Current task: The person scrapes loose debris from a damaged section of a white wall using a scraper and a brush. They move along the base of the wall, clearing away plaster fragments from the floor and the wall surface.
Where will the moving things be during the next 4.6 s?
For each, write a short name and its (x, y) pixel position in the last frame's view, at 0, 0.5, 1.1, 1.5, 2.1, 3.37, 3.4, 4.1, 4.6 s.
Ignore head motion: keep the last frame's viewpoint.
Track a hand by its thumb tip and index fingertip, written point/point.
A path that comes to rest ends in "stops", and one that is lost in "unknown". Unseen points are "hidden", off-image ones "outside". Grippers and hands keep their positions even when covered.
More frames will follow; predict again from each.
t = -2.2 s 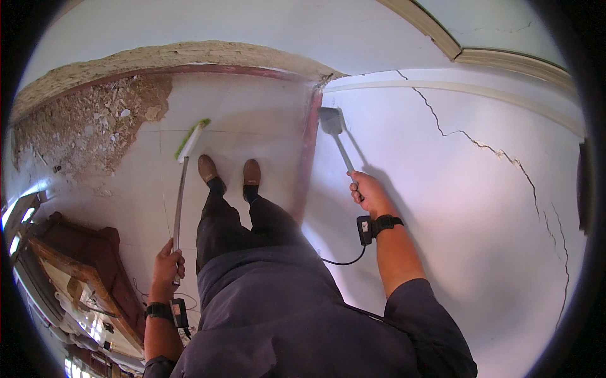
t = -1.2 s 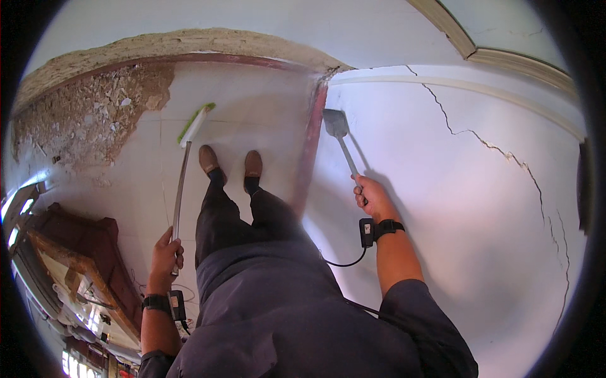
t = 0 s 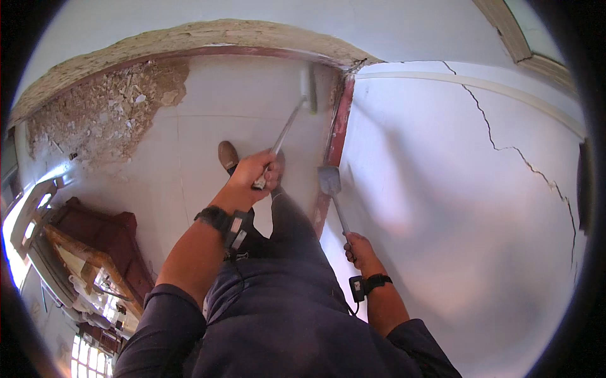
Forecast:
long-handled brush with green bristles: (291, 120) (280, 115) (231, 128) (189, 115) (176, 143) (67, 151) (70, 154) (57, 154) (104, 142)
long metal scraper: (337, 205) (338, 197) (333, 193) (337, 184) (327, 157) (306, 137) (305, 135) (314, 136) (304, 118)
left hand: (275, 152)/(273, 158) (262, 158)/(263, 158) (210, 191)/(217, 182) (186, 155)/(187, 162) (172, 230)/(189, 223) (97, 204)/(101, 191) (101, 210)/(106, 196) (90, 186)/(93, 180) (123, 192)/(124, 201)
right hand: (348, 232)/(344, 233) (348, 225)/(345, 227) (346, 220)/(342, 222) (352, 213)/(348, 215) (349, 187)/(346, 190) (332, 167)/(330, 169) (332, 167)/(331, 169) (340, 169)/(339, 171) (339, 157)/(337, 159)

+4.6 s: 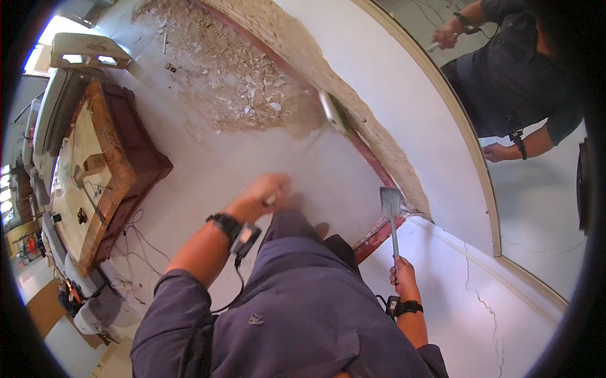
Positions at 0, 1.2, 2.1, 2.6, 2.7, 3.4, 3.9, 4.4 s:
long-handled brush with green bristles: (312, 142) (264, 110) (254, 117) (188, 51) (185, 47) (220, 52) (262, 110) (223, 50)
long metal scraper: (393, 228) (395, 215) (401, 211) (376, 177) (372, 171) (374, 158) (375, 164) (376, 168)
left hand: (286, 180)/(282, 186) (246, 195)/(259, 185) (242, 212)/(250, 197) (171, 139)/(184, 126) (171, 132)/(184, 122) (216, 93)/(215, 95) (231, 141)/(226, 144) (220, 91)/(222, 93)
right hand: (398, 256)/(393, 256) (402, 238)/(398, 239) (409, 231)/(406, 235) (388, 202)/(385, 207) (385, 196)/(382, 201) (387, 183)/(383, 188) (388, 189)/(386, 194) (387, 192)/(383, 196)

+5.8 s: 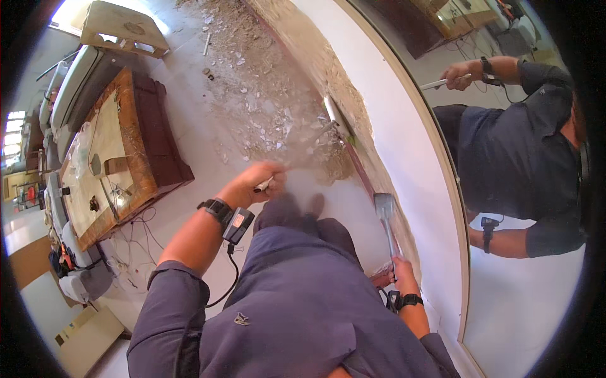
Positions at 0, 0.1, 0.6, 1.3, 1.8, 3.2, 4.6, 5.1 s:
long-handled brush with green bristles: (310, 141) (305, 136) (241, 54) (247, 94) (228, 67) (258, 79) (255, 67) (238, 54)
long metal scraper: (388, 232) (387, 230) (359, 205) (349, 178) (349, 187) (348, 189) (349, 183) (344, 188)
left hand: (284, 167)/(279, 171) (276, 160)/(270, 163) (217, 85)/(212, 89) (205, 123)/(216, 127) (200, 112)/(209, 112) (226, 103)/(232, 105) (220, 90)/(228, 92) (209, 86)/(216, 84)
right hand: (393, 253)/(390, 257) (393, 252)/(389, 257) (363, 230)/(360, 234) (355, 204)/(352, 209) (352, 212)/(350, 216) (351, 216)/(346, 219) (352, 210)/(348, 214) (347, 214)/(342, 219)

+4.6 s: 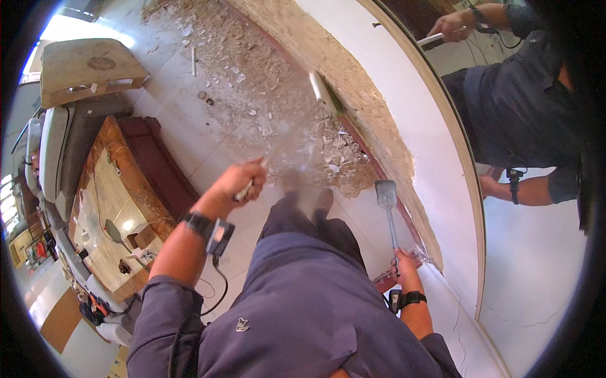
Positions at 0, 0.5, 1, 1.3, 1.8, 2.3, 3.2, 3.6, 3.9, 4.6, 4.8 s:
long-handled brush with green bristles: (294, 129) (269, 111) (238, 77) (260, 87) (259, 84) (251, 95) (211, 151) (246, 259) (266, 279) (237, 225) (233, 247)
long metal scraper: (391, 221) (386, 225) (387, 223) (381, 222) (379, 220) (380, 218) (378, 198) (378, 192) (382, 204) (363, 204) (358, 202)
left hand: (265, 170)/(266, 160) (247, 166)/(249, 153) (234, 128)/(233, 116) (244, 128)/(244, 120) (241, 129)/(245, 120) (239, 150)/(242, 138) (230, 211)/(219, 197) (272, 288)/(269, 281) (276, 285)/(277, 287) (267, 256)/(265, 253) (260, 263)/(258, 261)
right hand: (397, 247)/(393, 250) (392, 250)/(388, 253) (392, 249)/(389, 250) (388, 248)/(385, 249) (387, 246)/(384, 247) (388, 244)/(385, 247) (391, 221)/(388, 224) (396, 209)/(394, 210) (400, 217)/(401, 220) (383, 220)/(382, 222) (378, 219)/(376, 220)

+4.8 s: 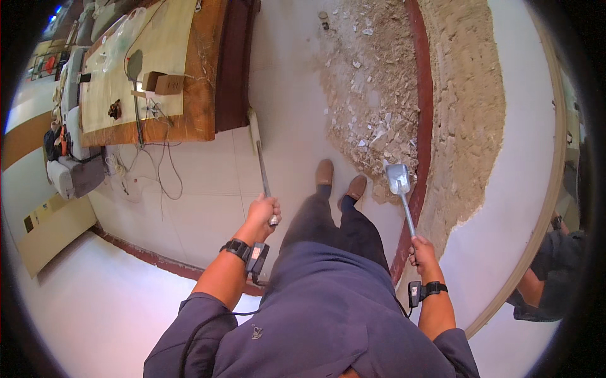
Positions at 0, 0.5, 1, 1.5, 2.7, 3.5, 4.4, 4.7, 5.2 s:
long-handled brush with green bristles: (261, 161) (297, 101) (278, 77) (293, 13) (281, 34) (310, 21) (301, 11) (284, 17) (249, 94)
long metal scraper: (406, 208) (411, 198) (422, 178) (398, 151) (396, 139) (401, 140) (395, 136) (396, 148) (385, 218)
left hand: (277, 197)/(276, 194) (297, 150)/(297, 146) (290, 94)/(288, 95) (295, 49)/(294, 48) (294, 56)/(293, 55) (318, 47)/(316, 48) (286, 36)/(281, 38) (261, 48)/(257, 50) (225, 110)/(219, 114)
right hand: (414, 236)/(410, 236) (419, 224)/(415, 228) (428, 207)/(423, 209) (406, 180)/(401, 185) (407, 166)/(402, 172) (412, 167)/(407, 170) (399, 167)/(394, 172) (396, 180)/(390, 183) (379, 239)/(375, 242)

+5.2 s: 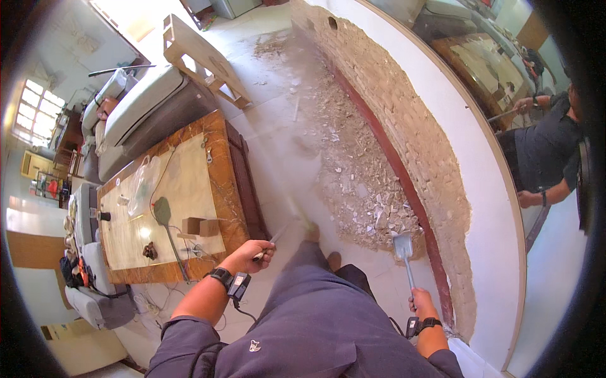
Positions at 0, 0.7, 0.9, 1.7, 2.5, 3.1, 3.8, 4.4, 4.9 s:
long-handled brush with green bristles: (286, 227) (262, 254) (259, 266) (240, 328) (227, 313) (215, 295) (216, 286) (218, 280) (222, 282)
long metal scraper: (409, 269) (399, 256) (388, 253) (380, 244) (358, 239) (361, 240) (365, 245) (359, 246) (361, 236)
left hand: (272, 242)/(270, 245) (253, 276)/(253, 278) (247, 289)/(251, 287) (238, 352)/(238, 344) (210, 326)/(211, 327) (194, 286)/(194, 290) (195, 269)/(196, 271) (198, 271)/(199, 270) (219, 291)/(221, 290)
right hand: (413, 286)/(411, 290) (407, 278)/(406, 282) (399, 272)/(399, 275) (396, 256)/(396, 260) (377, 254)/(378, 258) (379, 257)/(379, 262) (382, 264)/(381, 266) (374, 265)/(374, 268) (373, 255)/(374, 259)

